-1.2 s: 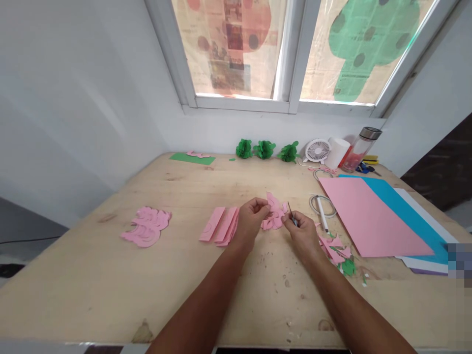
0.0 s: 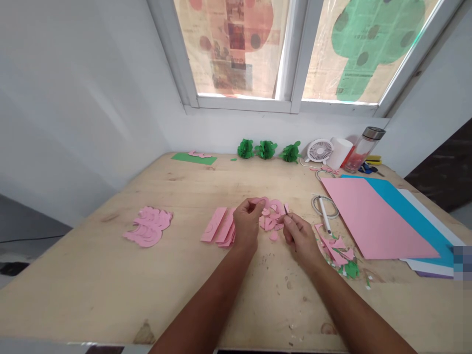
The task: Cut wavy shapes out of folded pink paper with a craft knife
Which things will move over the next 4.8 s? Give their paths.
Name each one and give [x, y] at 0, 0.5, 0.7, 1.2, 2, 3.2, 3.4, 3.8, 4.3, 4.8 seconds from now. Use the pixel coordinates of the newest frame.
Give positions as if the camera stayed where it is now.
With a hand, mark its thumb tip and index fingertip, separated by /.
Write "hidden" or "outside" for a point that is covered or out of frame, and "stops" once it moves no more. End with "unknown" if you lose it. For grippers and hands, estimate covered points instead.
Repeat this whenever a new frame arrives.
pink paper cutout: [271, 213] [276, 208] stops
small black craft snips: [287, 213] [287, 219] [285, 221] [287, 229] stops
left hand: [266, 202]/[263, 204] [273, 205]/[270, 207] [275, 206]/[271, 208] [280, 208]/[277, 213] stops

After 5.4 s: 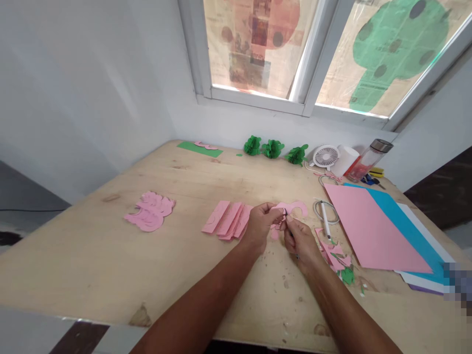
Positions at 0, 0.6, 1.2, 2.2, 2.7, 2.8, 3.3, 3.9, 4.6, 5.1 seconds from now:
pink paper cutout: [285, 208] [285, 210] [285, 211] [282, 216] [288, 219] [289, 218] [290, 210] [284, 207] stops
small black craft snips: [288, 227] [288, 228] [288, 228] [308, 214] [308, 214] [314, 214] [311, 221] [299, 222] [291, 231] [290, 231]
left hand: [286, 209]/[284, 213] [286, 210]/[283, 212] [286, 210]/[285, 212] [284, 211]/[281, 213] [290, 219]/[289, 218] [284, 210]/[282, 206] [293, 217]/[290, 213] [286, 210]/[282, 211] [283, 208]/[281, 211] [283, 207]/[281, 210]
right hand: [287, 216]/[283, 230] [287, 217]/[282, 232] [287, 217]/[283, 232] [296, 212]/[295, 214] [296, 213]/[298, 218] [302, 211]/[303, 217] [303, 213]/[304, 219] [288, 218]/[288, 225] [289, 215]/[281, 231] [287, 216]/[286, 237]

